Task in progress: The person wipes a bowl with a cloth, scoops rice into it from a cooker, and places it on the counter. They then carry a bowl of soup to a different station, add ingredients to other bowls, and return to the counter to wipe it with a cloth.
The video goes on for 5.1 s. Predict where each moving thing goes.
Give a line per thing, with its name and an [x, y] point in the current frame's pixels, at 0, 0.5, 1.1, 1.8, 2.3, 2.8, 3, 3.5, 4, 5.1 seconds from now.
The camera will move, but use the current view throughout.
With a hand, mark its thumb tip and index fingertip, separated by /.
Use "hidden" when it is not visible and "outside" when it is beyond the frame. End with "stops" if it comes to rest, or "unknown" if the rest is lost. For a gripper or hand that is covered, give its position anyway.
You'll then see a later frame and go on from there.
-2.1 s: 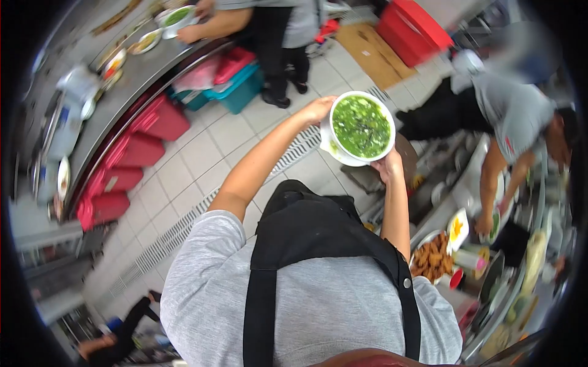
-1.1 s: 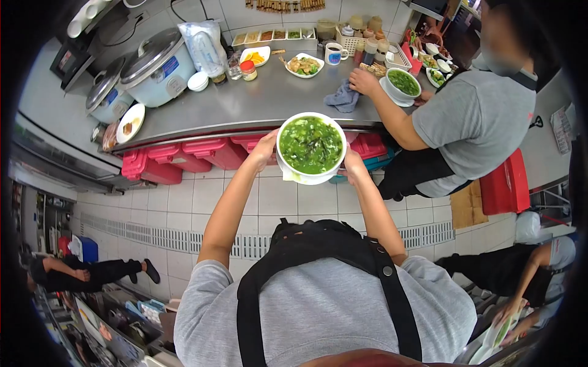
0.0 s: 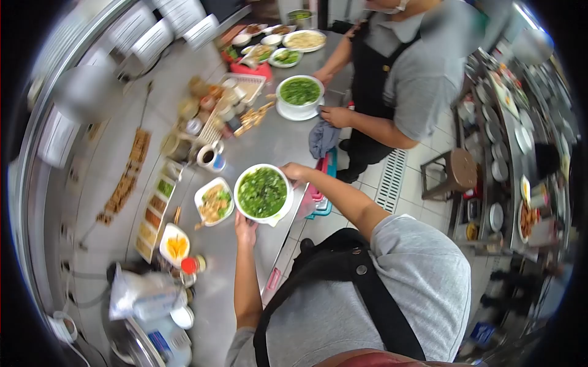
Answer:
left hand: [241, 210]/[243, 204] [240, 202]/[245, 193] [415, 198]/[409, 192] [511, 152]/[510, 148] [489, 165]/[486, 161] [475, 172]/[471, 169] [473, 173]/[469, 171] [470, 174]/[466, 171] [469, 173]/[465, 171] [465, 174]/[461, 173]
right hand: [275, 167]/[276, 177] [343, 183]/[339, 187] [493, 204]/[487, 205] [526, 192]/[521, 190] [524, 198]/[519, 197] [524, 196]/[518, 194] [523, 197]/[517, 195] [523, 195]/[518, 193] stops

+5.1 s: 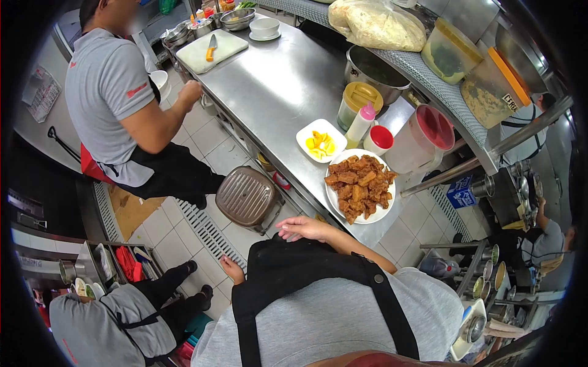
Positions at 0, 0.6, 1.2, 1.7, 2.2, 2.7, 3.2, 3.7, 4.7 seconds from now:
white bowl of green soup with white chunks, on a saucer: hidden hidden hidden hidden [314, 40] [314, 40] [314, 40] [295, 50] [285, 63]
left hand: [225, 257]/[224, 255] [226, 267]/[226, 269] [241, 267]/[243, 272] [245, 256]/[246, 259] [264, 225]/[265, 223] [243, 189]/[244, 187] [230, 192]/[230, 192] [229, 181]/[230, 181] [271, 81]/[271, 80]
right hand: [284, 226]/[276, 227] [282, 230]/[275, 229] [314, 255]/[322, 257] [307, 249]/[302, 250] [312, 137]/[310, 128] [312, 74]/[324, 76] [320, 79]/[327, 79] [311, 81]/[320, 75] [321, 76]/[317, 81]

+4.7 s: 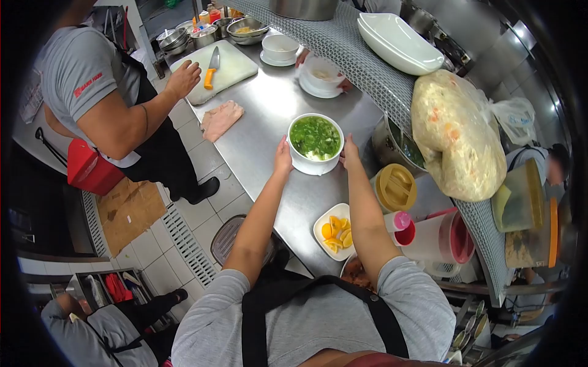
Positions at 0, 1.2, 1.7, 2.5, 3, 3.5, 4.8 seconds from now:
white bowl of green soup with white chunks, on a saucer: [315, 140] [261, 268] outside hidden hidden hidden hidden
left hand: [286, 142]/[286, 136] [228, 255]/[230, 242] outside outside outside outside outside
right hand: [347, 136]/[341, 140] [286, 198]/[279, 201] [219, 344]/[217, 343] outside outside outside outside

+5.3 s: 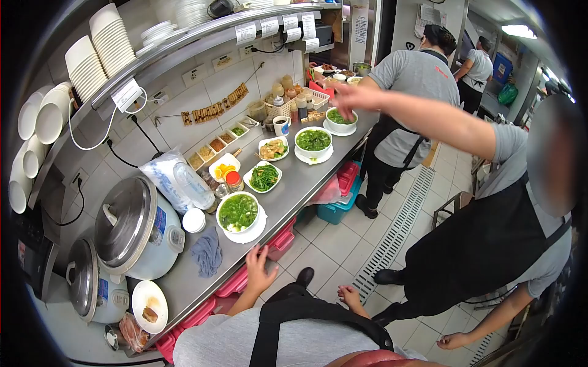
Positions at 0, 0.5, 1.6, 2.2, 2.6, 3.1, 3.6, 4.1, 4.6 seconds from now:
left hand: [276, 268]/[266, 248] [303, 222]/[294, 197] [368, 315]/[378, 312] [382, 255]/[393, 247] [290, 48]/[279, 38] [267, 48]/[256, 36] [363, 133]/[366, 117] [381, 140]/[383, 139] [476, 181]/[474, 187]
right hand: [340, 286]/[338, 288] [348, 254]/[346, 257] outside [361, 318]/[358, 320] [362, 288]/[362, 290] [390, 318]/[391, 316] [352, 310]/[352, 313] [364, 288]/[363, 294] [408, 226]/[410, 227]

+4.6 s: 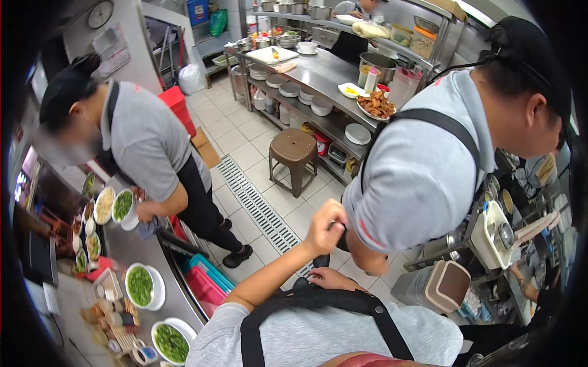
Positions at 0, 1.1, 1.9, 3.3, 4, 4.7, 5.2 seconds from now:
large white bowl of green soup, on a saucer: hidden hidden hidden [334, 63] [327, 67] [327, 73] [327, 73]
left hand: [343, 225]/[341, 222] [251, 186]/[249, 187] [296, 131]/[292, 135] [298, 63]/[300, 66] [306, 60]/[308, 62] [322, 63]/[324, 67] [321, 64]/[323, 68]
right hand: [312, 281]/[310, 274] [332, 131]/[335, 132] [344, 142]/[346, 146] [335, 73]/[340, 74] [333, 72]/[340, 73] [334, 77]/[339, 80] [341, 73]/[338, 83]

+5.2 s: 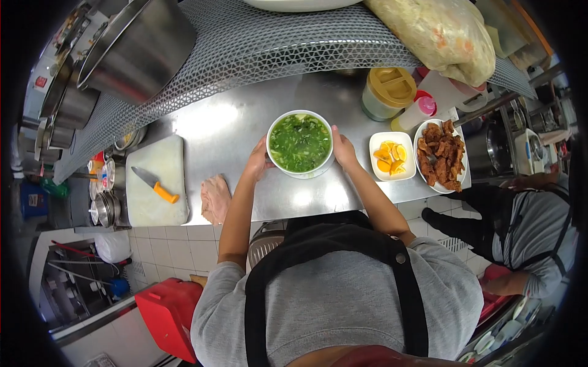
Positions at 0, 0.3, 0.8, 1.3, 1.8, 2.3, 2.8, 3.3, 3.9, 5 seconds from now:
large white bowl of green soup, on a saucer: [300, 143] [305, 146] [363, 178] [452, 267] [474, 329] [475, 353] [466, 357] [459, 360] [456, 360] [456, 364]
left hand: [267, 139]/[272, 134] [269, 140]/[278, 134] [334, 165]/[337, 158] [445, 240]/[445, 231] [485, 309]/[483, 309] [487, 341]/[483, 342] [476, 351]/[472, 352] [467, 357]/[462, 357] [461, 361]/[458, 359] [458, 359]/[455, 357]
right hand: [336, 127]/[334, 140] [344, 134]/[340, 146] [403, 178]/[389, 183] [468, 282]/[453, 278] [468, 343]/[457, 338] outside/[459, 361] outside/[450, 362] outside/[446, 361] [447, 361]/[444, 362] [449, 356]/[449, 354]

